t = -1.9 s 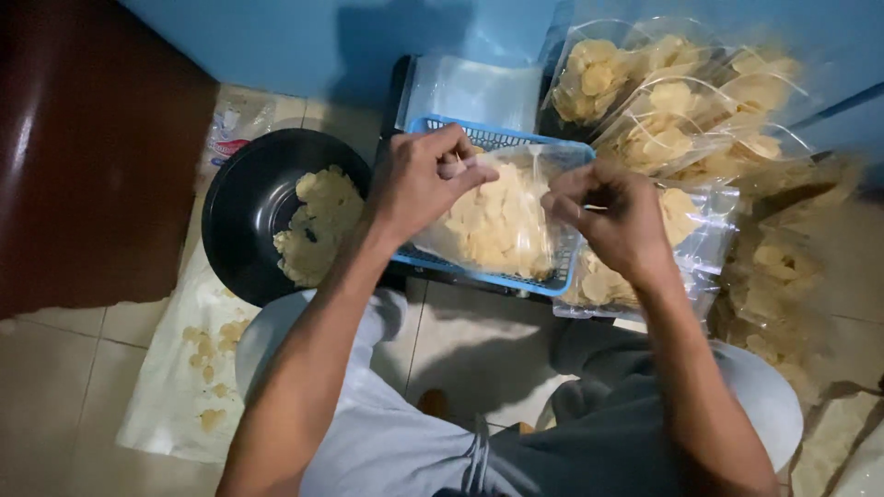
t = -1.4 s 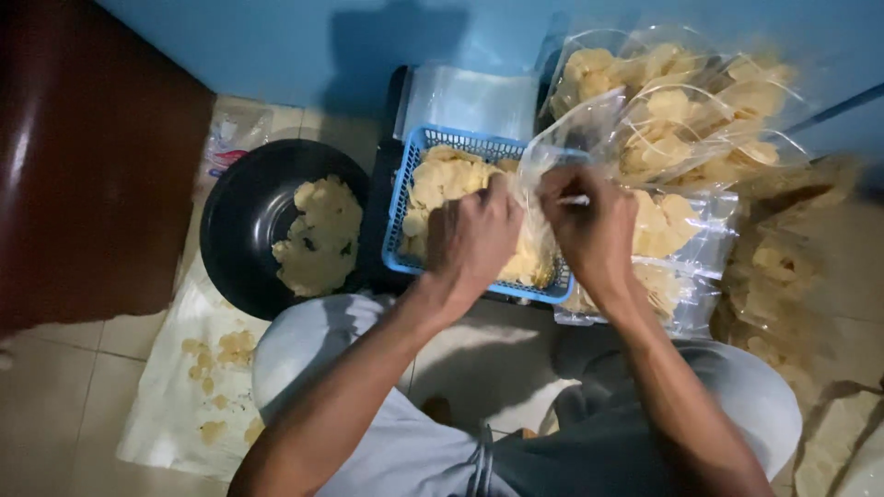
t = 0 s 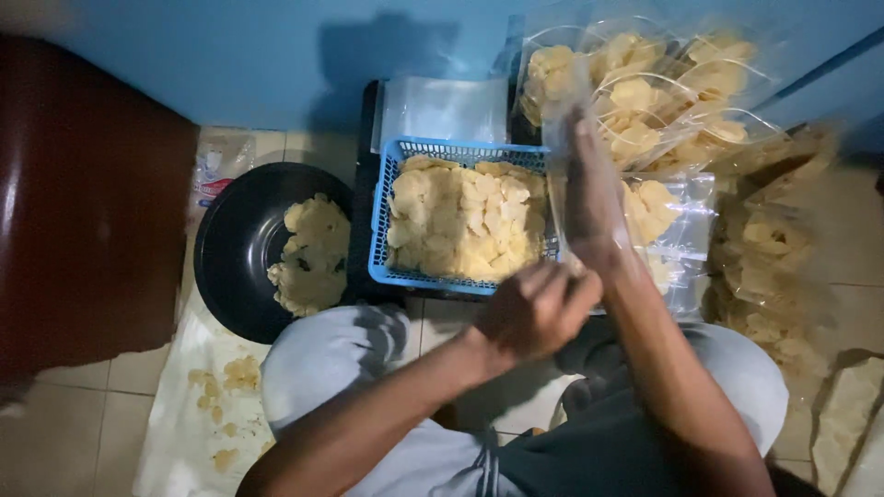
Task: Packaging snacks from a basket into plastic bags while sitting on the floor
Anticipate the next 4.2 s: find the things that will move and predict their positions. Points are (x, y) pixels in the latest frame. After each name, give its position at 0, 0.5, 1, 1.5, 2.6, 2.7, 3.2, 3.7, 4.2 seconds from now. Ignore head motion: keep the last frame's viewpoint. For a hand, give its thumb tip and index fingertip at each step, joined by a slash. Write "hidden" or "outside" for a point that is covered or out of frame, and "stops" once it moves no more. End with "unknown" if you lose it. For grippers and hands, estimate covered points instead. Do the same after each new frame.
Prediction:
clear plastic zip bag: (580, 173) (604, 182) (630, 169) (576, 162) (540, 224) (530, 217) (490, 261) (499, 205) (404, 134)
left hand: (592, 285)/(585, 290) (574, 275)/(530, 239) (580, 290)/(574, 278) (591, 284)/(564, 307) (562, 318)/(545, 313) (566, 353)/(546, 310) (493, 305)/(552, 232) (525, 238)/(482, 148) (451, 164)/(370, 97)
right hand: (573, 115)/(572, 95) (595, 123)/(522, 120) (629, 95)/(594, 67) (554, 120)/(541, 93) (523, 215)/(522, 166) (522, 230)/(514, 180) (514, 303)/(508, 298) (540, 177)/(530, 179) (427, 270)/(416, 204)

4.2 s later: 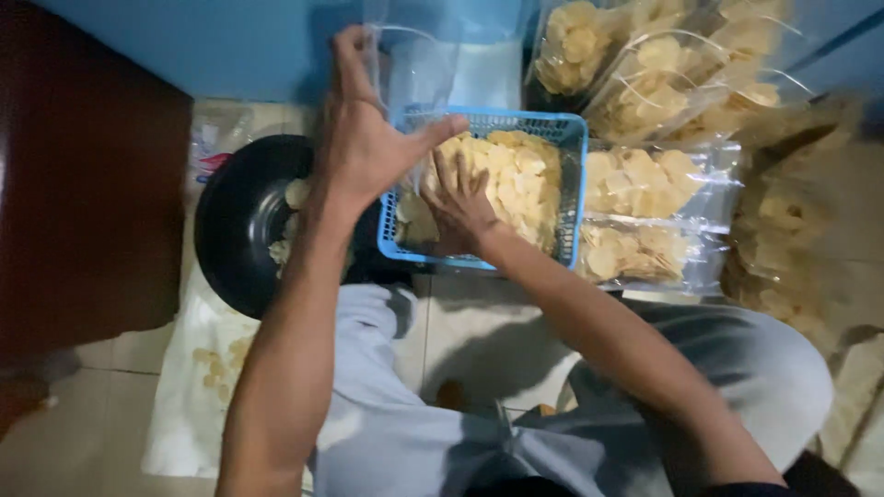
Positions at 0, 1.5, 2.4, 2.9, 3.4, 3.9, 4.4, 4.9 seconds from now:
clear plastic zip bag: (412, 90) (390, 96) (427, 126) (459, 128) (447, 147) (465, 152) stops
left hand: (461, 123)/(373, 46) (444, 128)/(353, 54) (456, 173)/(401, 58) (474, 179)/(445, 67) (456, 197)/(435, 89) (474, 207)/(456, 99) (466, 205)/(453, 101) (462, 205)/(454, 103)
right hand: (430, 246)/(419, 176) (433, 165)/(424, 130) (544, 179)/(531, 162) (504, 182)/(503, 176) (531, 159)/(532, 155) (510, 117)/(514, 101) (515, 183)/(516, 167) (527, 163)/(528, 166)

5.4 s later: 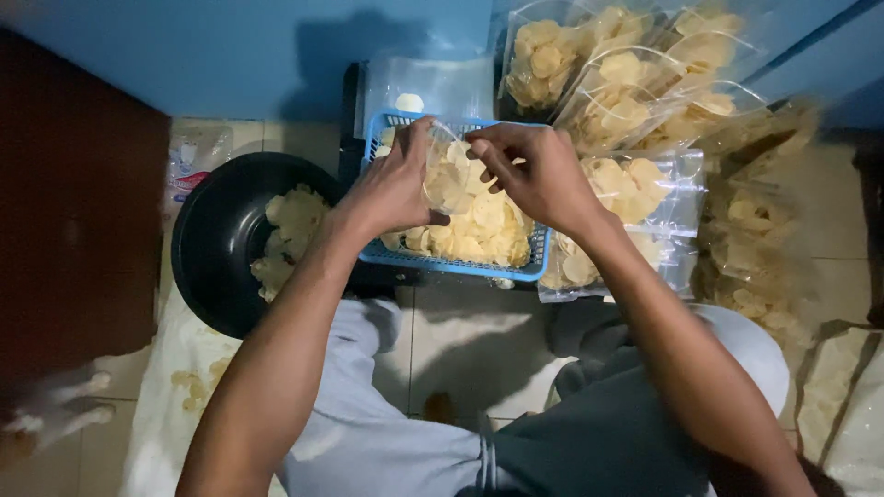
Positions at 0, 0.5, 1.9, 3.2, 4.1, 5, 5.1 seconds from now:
clear plastic zip bag: (446, 171) (442, 167) (447, 163) (448, 166) (454, 171) (418, 140) (418, 138)
left hand: (448, 221)/(437, 123) (442, 216)/(428, 123) (454, 204)/(430, 107) (452, 218)/(430, 123) (459, 222)/(440, 127) (445, 176)/(395, 93) (444, 181)/(395, 93)
right hand: (483, 142)/(473, 134) (512, 212)/(520, 197) (513, 126)/(510, 117) (503, 126)/(508, 138) (496, 146)/(475, 105) (488, 220)/(493, 209) (495, 203)/(504, 208)

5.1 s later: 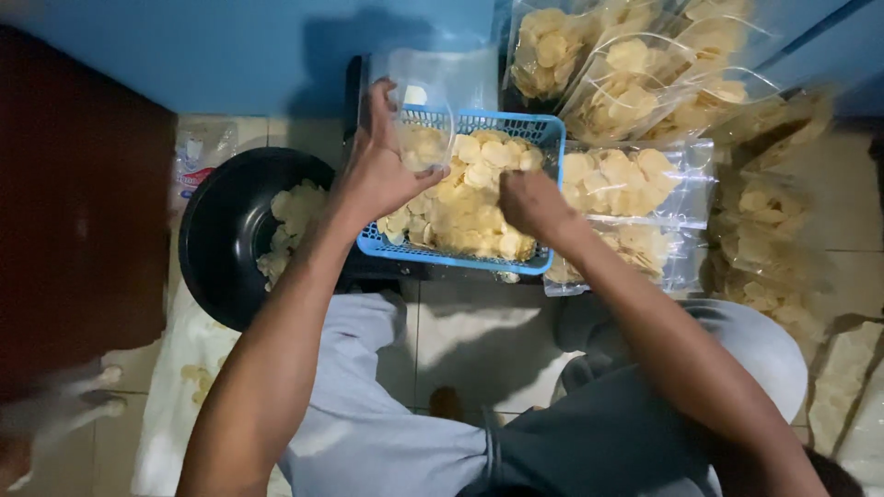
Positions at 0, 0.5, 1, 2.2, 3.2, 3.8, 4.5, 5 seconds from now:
clear plastic zip bag: (421, 131) (428, 138) (431, 142) (439, 151) (445, 154) (439, 154) (447, 159) (449, 159)
left hand: (448, 174)/(397, 85) (450, 180)/(407, 92) (452, 184)/(409, 98) (446, 190)/(420, 102) (454, 203)/(426, 113) (446, 198)/(421, 104) (453, 205)/(428, 112) (458, 198)/(428, 102)
right hand: (501, 197)/(510, 202) (500, 218)/(507, 213) (520, 202)/(520, 208) (523, 211)/(528, 208) (521, 106)/(518, 107) (492, 187)/(488, 169) (514, 115)/(520, 119) (506, 107)/(493, 104)

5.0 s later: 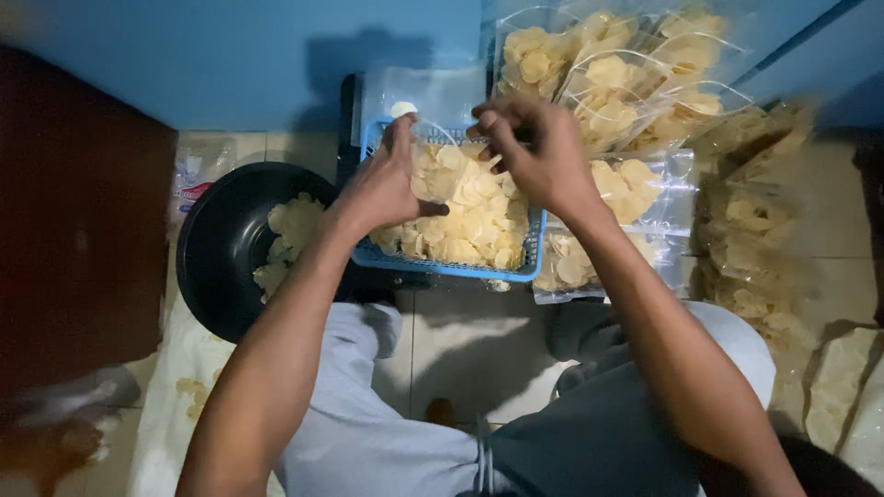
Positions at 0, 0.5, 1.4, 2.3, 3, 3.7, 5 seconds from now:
clear plastic zip bag: (437, 167) (419, 141) (416, 117) (435, 138) (420, 151) (434, 154) (447, 154)
left hand: (446, 204)/(416, 113) (448, 162)/(383, 81) (445, 157)/(387, 69) (439, 184)/(424, 97) (417, 199)/(408, 109) (438, 207)/(426, 108) (455, 199)/(436, 106)
right hand: (487, 116)/(475, 114) (515, 157)/(530, 166) (489, 187)/(492, 185) (497, 174)/(507, 164) (487, 176)/(495, 175) (466, 200)/(466, 191) (474, 108)/(467, 102)

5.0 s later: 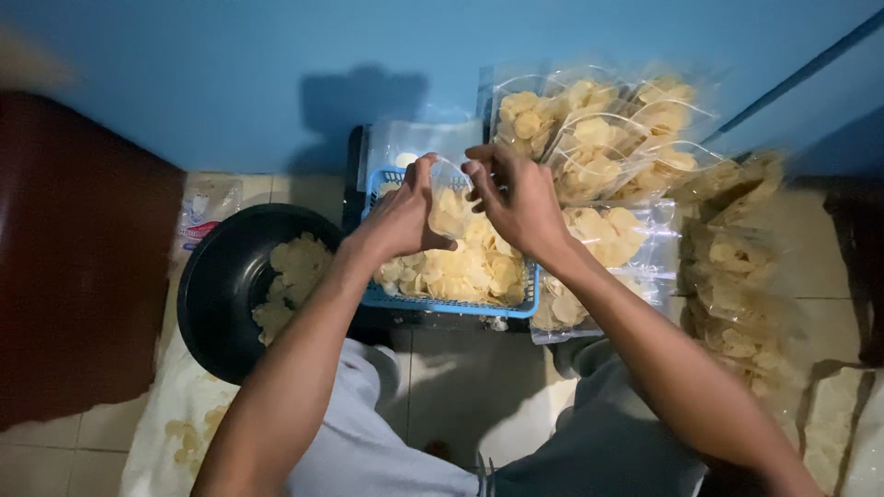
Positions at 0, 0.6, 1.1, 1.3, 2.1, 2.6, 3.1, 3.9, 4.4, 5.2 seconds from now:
right hand: (475, 166)/(469, 159) (508, 223)/(510, 223) (510, 222)/(517, 221) (504, 225)/(510, 227) (480, 168)/(483, 153) (485, 173)/(483, 175) (481, 206)/(482, 207) (476, 164)/(483, 157) (503, 167)/(508, 171) (491, 207)/(506, 209)

